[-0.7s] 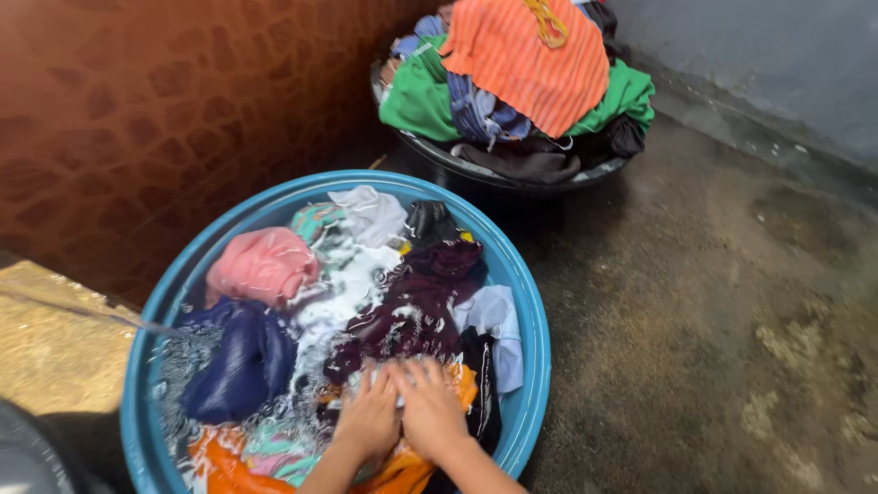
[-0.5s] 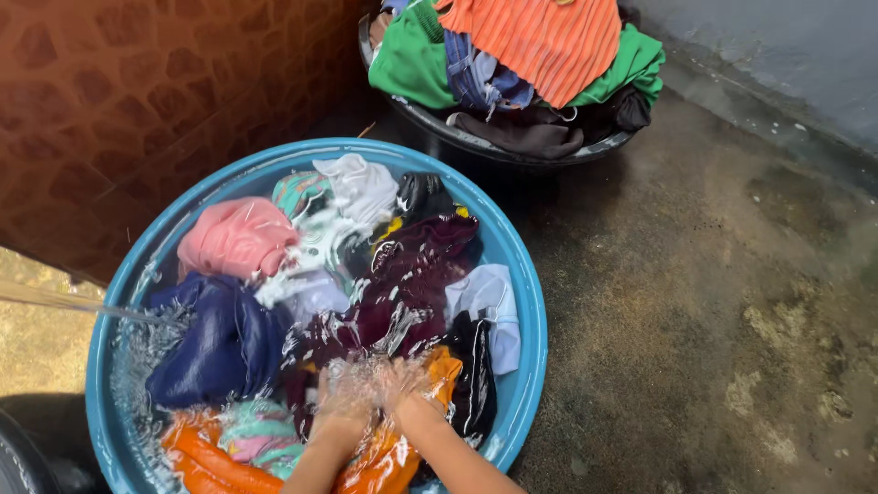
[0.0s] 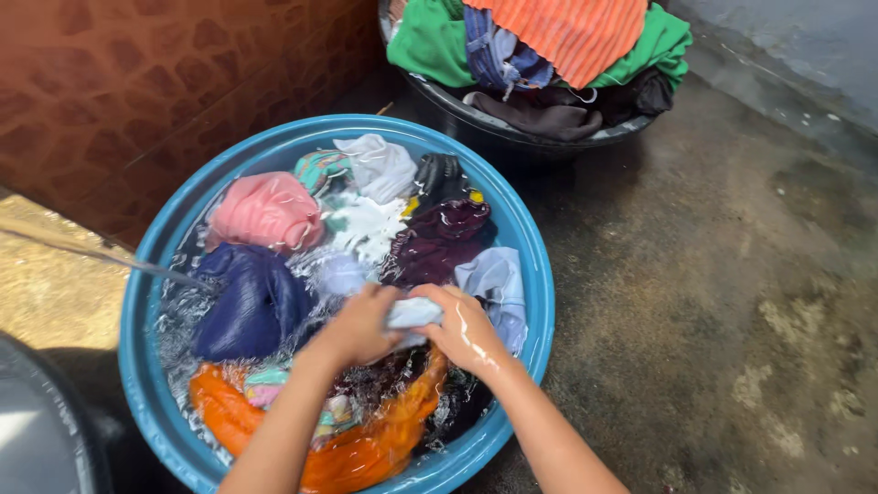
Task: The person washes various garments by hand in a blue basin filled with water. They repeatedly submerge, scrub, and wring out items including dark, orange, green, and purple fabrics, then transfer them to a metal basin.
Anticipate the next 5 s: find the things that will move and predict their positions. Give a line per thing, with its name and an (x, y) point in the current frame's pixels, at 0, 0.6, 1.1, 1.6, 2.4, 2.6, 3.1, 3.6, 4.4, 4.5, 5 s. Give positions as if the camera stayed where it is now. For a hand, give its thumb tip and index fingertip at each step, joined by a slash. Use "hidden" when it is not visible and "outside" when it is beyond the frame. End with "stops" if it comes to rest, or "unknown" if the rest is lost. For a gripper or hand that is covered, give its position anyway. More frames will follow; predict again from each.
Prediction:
small pale blue-white cloth: (413, 316) (409, 355) (631, 324) (794, 482) (731, 355) (817, 441) (798, 449) (652, 360) (460, 328) (444, 340) (504, 339)
left hand: (400, 342)/(398, 303) (416, 394)/(425, 344) (659, 323)/(645, 297) (868, 461)/(861, 437) (791, 350)/(755, 359) (874, 426)/(824, 378) outside (681, 343)/(663, 379) (454, 330)/(436, 313) (442, 350)/(426, 333) (439, 338)/(425, 335)
right hand: (421, 329)/(418, 299) (421, 362)/(405, 339) (625, 347)/(579, 349) outside/(731, 474) (685, 419)/(691, 418) (791, 479)/(750, 435) (716, 474)/(723, 466) (631, 431)/(638, 419) (477, 353)/(467, 326) (461, 363)/(451, 334) (450, 360)/(451, 344)

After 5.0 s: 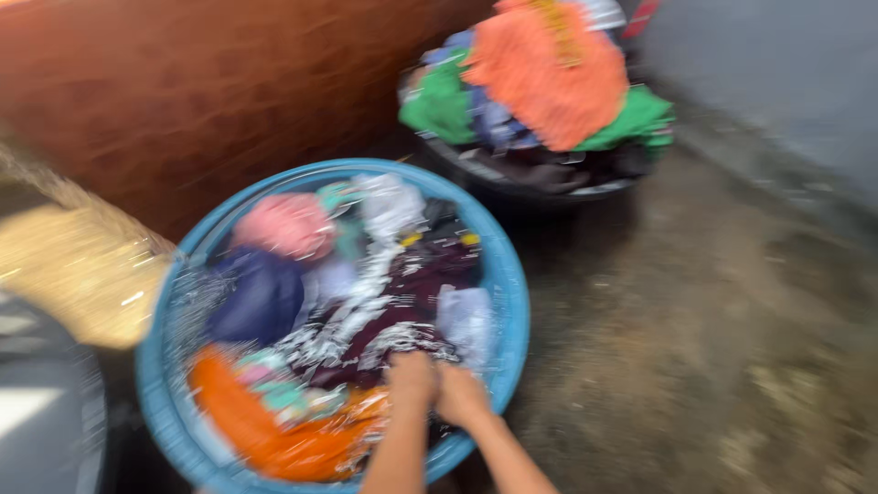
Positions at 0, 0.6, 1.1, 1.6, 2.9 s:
small pale blue-white cloth: (480, 368) (577, 364) (680, 439) (726, 473) (540, 313)
left hand: (427, 368)/(416, 365) (600, 323)/(583, 293) (718, 436)/(725, 428) (814, 473)/(788, 451) (582, 325)/(546, 294)
right hand: (434, 389)/(437, 374) (632, 381)/(578, 361) (709, 470)/(632, 432) outside/(663, 470) (516, 366)/(523, 338)

